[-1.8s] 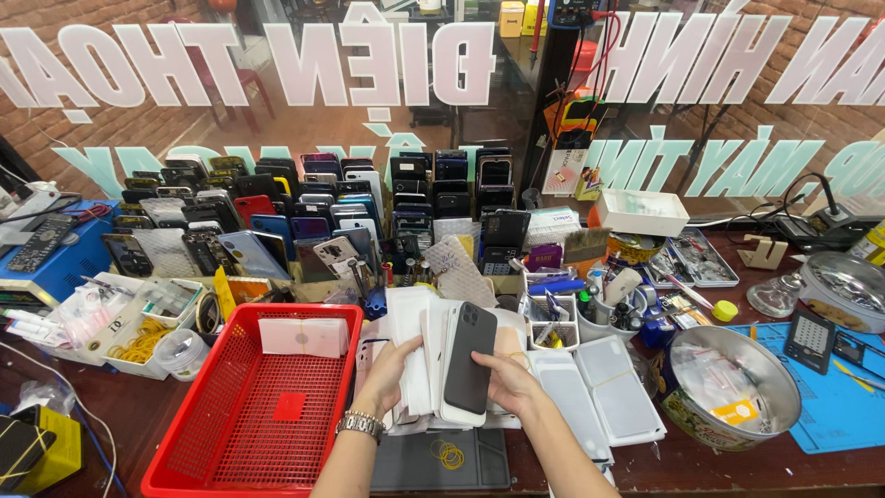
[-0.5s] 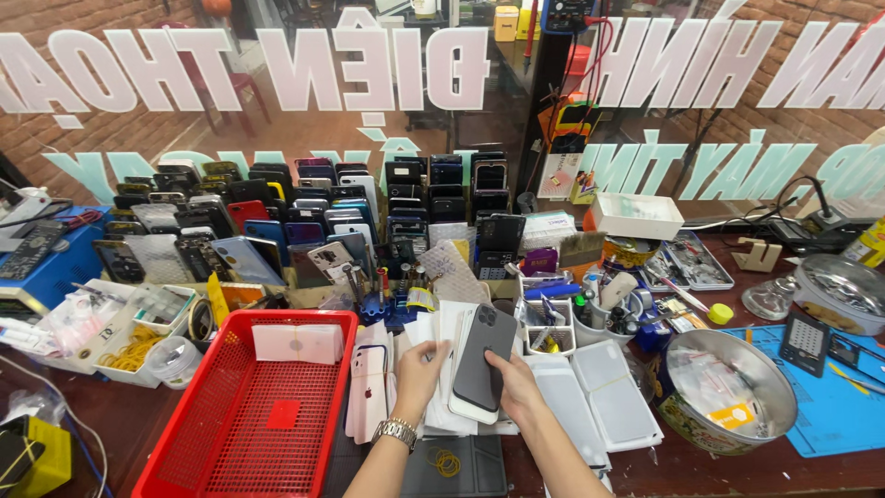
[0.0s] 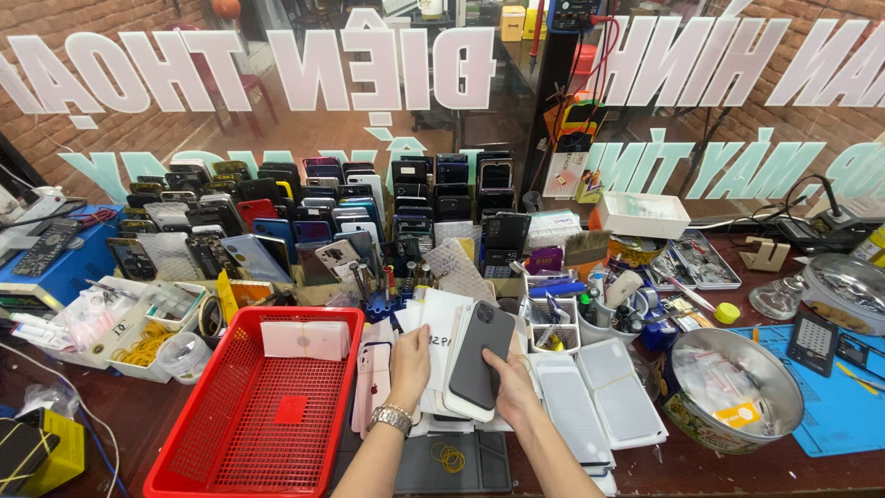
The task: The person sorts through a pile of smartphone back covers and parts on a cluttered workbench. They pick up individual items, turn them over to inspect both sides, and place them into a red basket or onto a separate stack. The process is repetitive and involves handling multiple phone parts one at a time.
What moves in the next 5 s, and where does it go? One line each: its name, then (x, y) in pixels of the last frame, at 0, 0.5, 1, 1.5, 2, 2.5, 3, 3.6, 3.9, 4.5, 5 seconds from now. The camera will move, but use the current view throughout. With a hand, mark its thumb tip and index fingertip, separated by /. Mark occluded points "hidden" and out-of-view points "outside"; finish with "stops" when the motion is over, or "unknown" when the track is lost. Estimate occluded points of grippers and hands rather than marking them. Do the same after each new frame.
graphite phone back cover: (483, 356) (532, 346) (518, 355) (504, 355) (478, 352) (467, 359) (477, 357) (455, 345) (449, 366) (468, 277) (464, 287)
white sleeve marked 12PM: (441, 342) (422, 338) (443, 368) (447, 371) (432, 366) (420, 366) (403, 358) (396, 336) (406, 353) (424, 351) (424, 372)
stack of phone back covers: (465, 380) (513, 363) (501, 376) (496, 390) (477, 391) (457, 413) stops
stack of white sleeves: (431, 380) (425, 378) (440, 403) (406, 407) stops
left hand: (427, 325)/(428, 341) (404, 325)/(406, 335) (428, 357)/(395, 317) (436, 363)/(409, 325) (417, 360)/(386, 324) (415, 359)/(382, 325) (391, 352)/(378, 351) (386, 333)/(379, 333) (397, 331)/(403, 329) (435, 348)/(433, 342) (428, 338)/(434, 341)
right hand: (486, 351)/(483, 341) (537, 345)/(533, 341) (523, 353)/(520, 346) (507, 352)/(516, 338) (484, 349)/(496, 333) (477, 350)/(494, 326) (477, 353)/(499, 333) (466, 339)/(463, 337) (442, 361)/(443, 353) (474, 284)/(477, 267) (470, 293)/(473, 275)

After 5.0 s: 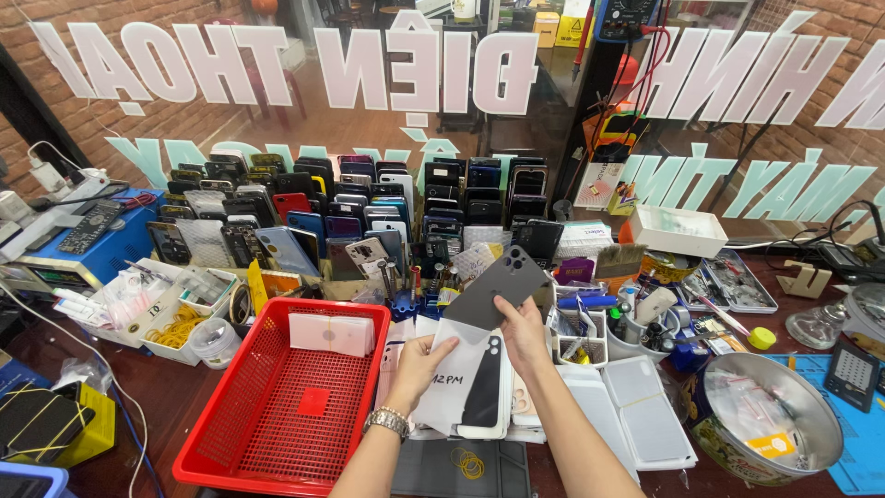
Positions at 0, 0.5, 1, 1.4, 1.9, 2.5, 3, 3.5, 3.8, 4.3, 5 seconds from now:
graphite phone back cover: (494, 293) (464, 315) hidden hidden hidden hidden hidden hidden hidden hidden hidden
dark gray phone back cover: (484, 385) (484, 385) (484, 385) (484, 385) (484, 385) (484, 385) (484, 385) (477, 374) (485, 367) (461, 355) (464, 337)
white sleeve marked 12PM: (448, 376) (449, 386) (437, 366) (431, 363) (410, 347) (322, 404) (316, 413) stops
white sleeve marked 12PM: hidden hidden hidden hidden (430, 366) (430, 366) (430, 366) (434, 357) (430, 348) (417, 334) (414, 319)
left hand: (456, 342)/(461, 346) (450, 339)/(459, 347) (426, 321)/(433, 329) (415, 321)/(422, 324) (404, 341)/(402, 326) (308, 400)/(303, 394) (355, 350)/(347, 343) (433, 363)/(409, 344) (421, 346)/(413, 351) (426, 326)/(424, 321) (379, 322)/(404, 310)
right hand: (500, 299)/(503, 282) (479, 304)/(482, 284) (477, 344)/(477, 344) (472, 427)/(470, 394) (426, 332)/(437, 299) (337, 398)/(344, 402) (379, 357)/(378, 351) (478, 373)/(507, 343) (489, 364)/(513, 335) (473, 344)/(467, 338) (474, 332)/(471, 325)

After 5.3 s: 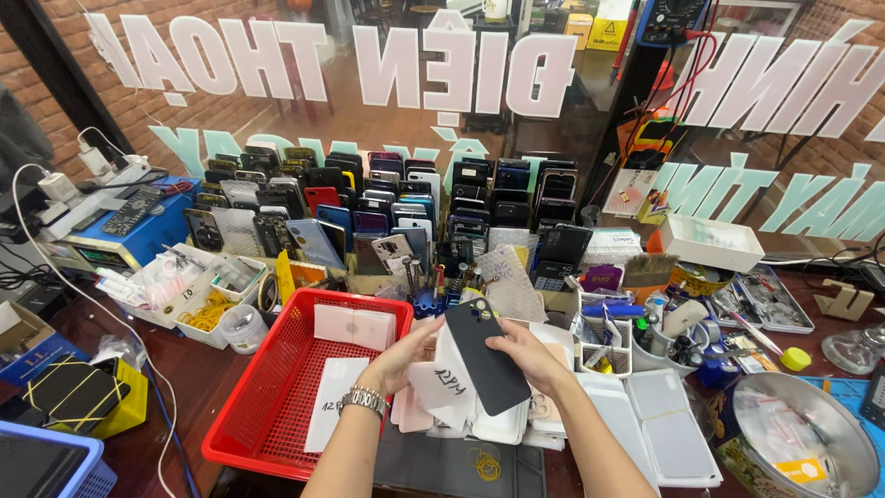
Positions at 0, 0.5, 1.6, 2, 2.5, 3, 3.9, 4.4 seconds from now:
dark gray phone back cover: (487, 356) (529, 281) (473, 307) (471, 310) (472, 311) (458, 333) hidden hidden
white sleeve marked 12PM: (445, 383) (454, 368) (451, 375) (451, 373) (454, 374) (454, 372) (328, 383) (338, 406)
left hand: (433, 319)/(452, 345) (456, 344)/(440, 356) (445, 335)/(456, 341) (442, 333)/(454, 338) (444, 332)/(456, 340) (439, 329)/(452, 335) (320, 370)/(316, 365) (331, 377)/(313, 369)
right hand: (490, 343)/(480, 328) (538, 286)/(548, 268) (479, 304)/(494, 260) (478, 304)/(490, 268) (482, 293)/(488, 275) (478, 296)/(468, 285) (345, 371)/(358, 346) (368, 342)/(366, 348)

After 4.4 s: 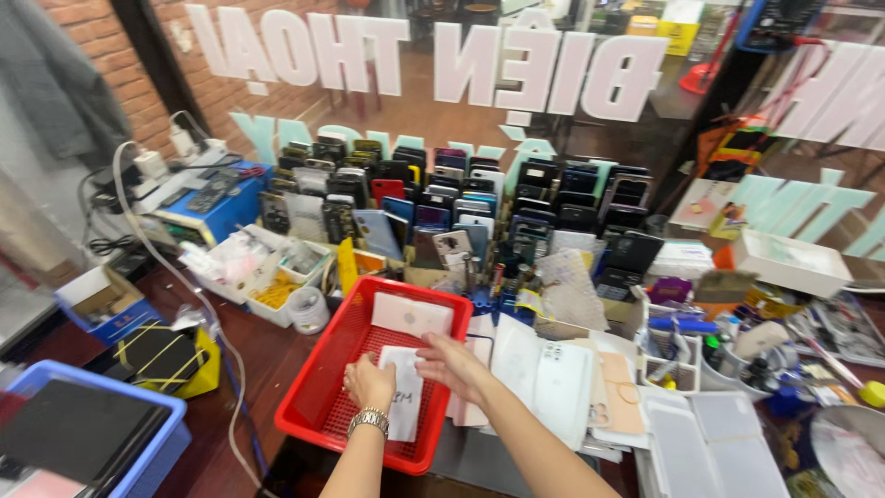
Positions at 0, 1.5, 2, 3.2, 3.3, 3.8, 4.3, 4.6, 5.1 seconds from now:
white phone back cover: (564, 391) (587, 344) (554, 355) (564, 345) (572, 342) (596, 302) (594, 290) (585, 288) (585, 296)
white sleeve marked 12 6.7: (516, 360) (514, 352) (521, 355) (495, 319) (501, 321) (515, 361) (522, 355) (522, 358) (524, 370)
left hand: (392, 364)/(375, 354) (512, 339)/(512, 337) (520, 333)/(505, 319) (493, 309)/(472, 301) (496, 304)/(459, 275) (532, 335)/(527, 338) (533, 333)/(527, 339) (528, 329)/(529, 335) (533, 334)/(537, 336)
right hand: (432, 334)/(426, 339) (597, 336)/(599, 331) (565, 338)/(539, 337) (558, 332)/(561, 315) (563, 330)/(567, 311) (590, 294)/(600, 278) (598, 287)/(606, 267) (588, 286)/(596, 267) (584, 291)/(589, 274)

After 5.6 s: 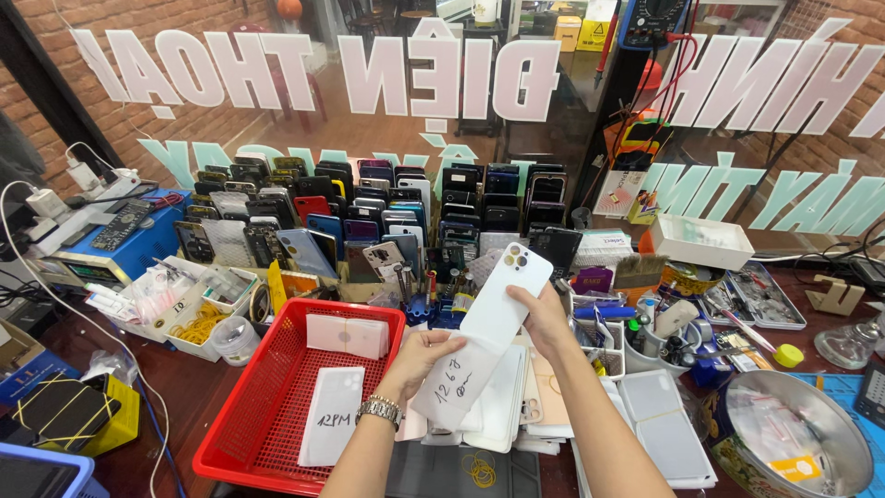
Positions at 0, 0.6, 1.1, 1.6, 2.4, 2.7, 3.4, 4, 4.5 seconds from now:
white phone back cover: (505, 296) (528, 294) (523, 296) (509, 298) (486, 319) hidden hidden hidden hidden
white sleeve marked 12 6.7: (455, 380) (460, 378) (455, 380) (454, 368) (457, 384) (453, 382) (423, 335) (341, 419) (334, 423)
left hand: (461, 343)/(467, 343) (467, 349)/(467, 347) (468, 346)/(467, 344) (459, 337)/(461, 337) (464, 337)/(468, 340) (452, 323)/(455, 327) (405, 304)/(402, 296) (324, 401)/(314, 393) (357, 342)/(357, 338)
right hand: (510, 290)/(516, 273) (534, 288)/(543, 271) (530, 291)/(543, 272) (519, 293)/(525, 275) (495, 305)/(507, 275) (471, 327)/(466, 318) (428, 340)/(423, 305) (349, 425)/(346, 418) (388, 363)/(378, 360)

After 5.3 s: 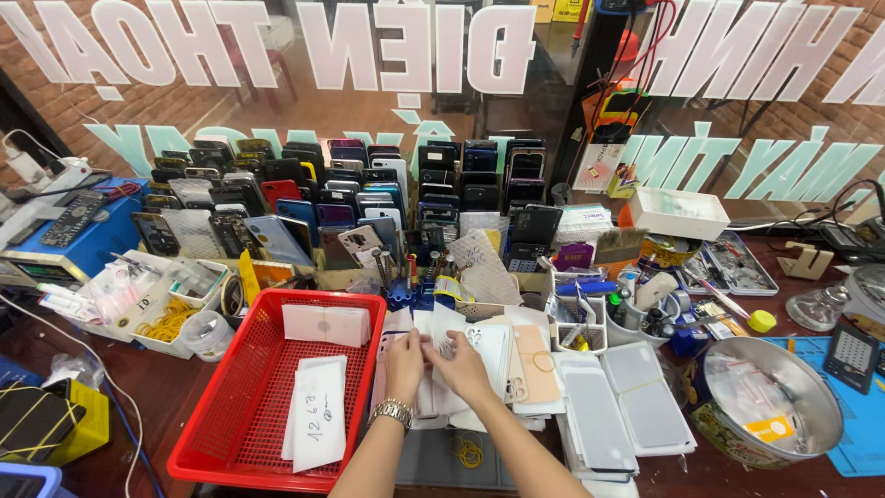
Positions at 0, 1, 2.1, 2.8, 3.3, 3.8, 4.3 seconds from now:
white phone back cover: (488, 364) (490, 374) (493, 351) (480, 346) (494, 381) (502, 333) (499, 283)
plain white sleeve: (440, 346) (447, 367) (446, 375) (410, 324) (426, 346) (439, 364) (442, 357)
left hand: (417, 333)/(427, 342) (445, 355)/(436, 356) (446, 352)/(448, 358) (409, 326)/(406, 316) (344, 317)/(412, 316) (440, 337)/(440, 345) (445, 335)/(447, 338)
right hand: (429, 351)/(452, 336) (493, 362)/(520, 331) (509, 332)/(524, 315) (498, 315)/(488, 312) (477, 337)/(472, 341) (515, 293)/(509, 289) (537, 273)/(538, 261)

